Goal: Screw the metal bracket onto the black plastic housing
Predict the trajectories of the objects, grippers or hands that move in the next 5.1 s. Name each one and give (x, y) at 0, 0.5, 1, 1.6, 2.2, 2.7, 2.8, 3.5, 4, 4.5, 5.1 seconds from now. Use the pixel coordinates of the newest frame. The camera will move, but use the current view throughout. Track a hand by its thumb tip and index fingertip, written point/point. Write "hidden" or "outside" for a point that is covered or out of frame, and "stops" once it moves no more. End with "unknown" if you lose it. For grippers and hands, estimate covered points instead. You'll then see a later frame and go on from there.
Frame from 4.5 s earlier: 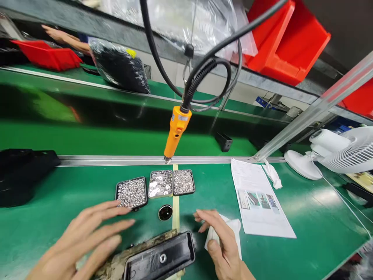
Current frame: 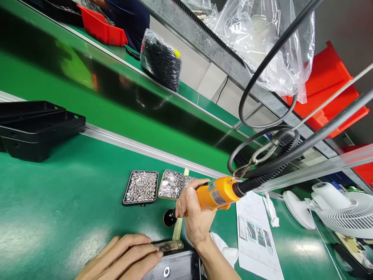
orange electric screwdriver: (212, 195) (226, 195) (287, 255) (270, 270) outside (269, 207) (233, 182) (210, 123) stops
small silver screw: hidden hidden (175, 270) (168, 273) (166, 272) (165, 271) (165, 271) (165, 271) hidden hidden hidden
white wiping cloth: (223, 253) (223, 253) (223, 253) (223, 253) (223, 253) (223, 253) (223, 253) outside outside outside (184, 278)
right hand: (188, 185)/(188, 187) (206, 182)/(204, 187) (260, 242)/(251, 246) (234, 262)/(224, 261) outside (243, 205)/(241, 205) (234, 193)/(228, 180) (216, 276)/(212, 269) outside/(167, 274) outside (195, 267)/(180, 264)

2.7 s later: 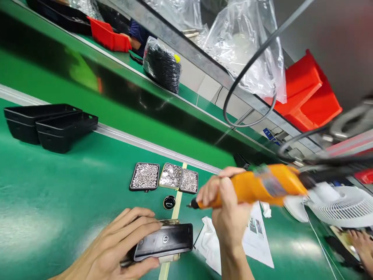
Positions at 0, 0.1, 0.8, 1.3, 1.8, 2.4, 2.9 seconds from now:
orange electric screwdriver: (248, 187) (223, 172) (204, 122) stops
white wiping cloth: (208, 244) (208, 244) (208, 248) (168, 241) (168, 238) (178, 230) (166, 239)
left hand: (155, 255)/(159, 226) (153, 255)/(158, 226) (156, 261)/(165, 226) (157, 263)/(167, 226) (154, 264)/(164, 229) (159, 262)/(166, 228) (158, 264)/(165, 227)
right hand: (221, 179)/(220, 179) (217, 174)/(214, 166) (206, 246)/(203, 239) (167, 251)/(166, 241) (175, 251)/(173, 247) (188, 235)/(176, 232) (176, 245)/(170, 243)

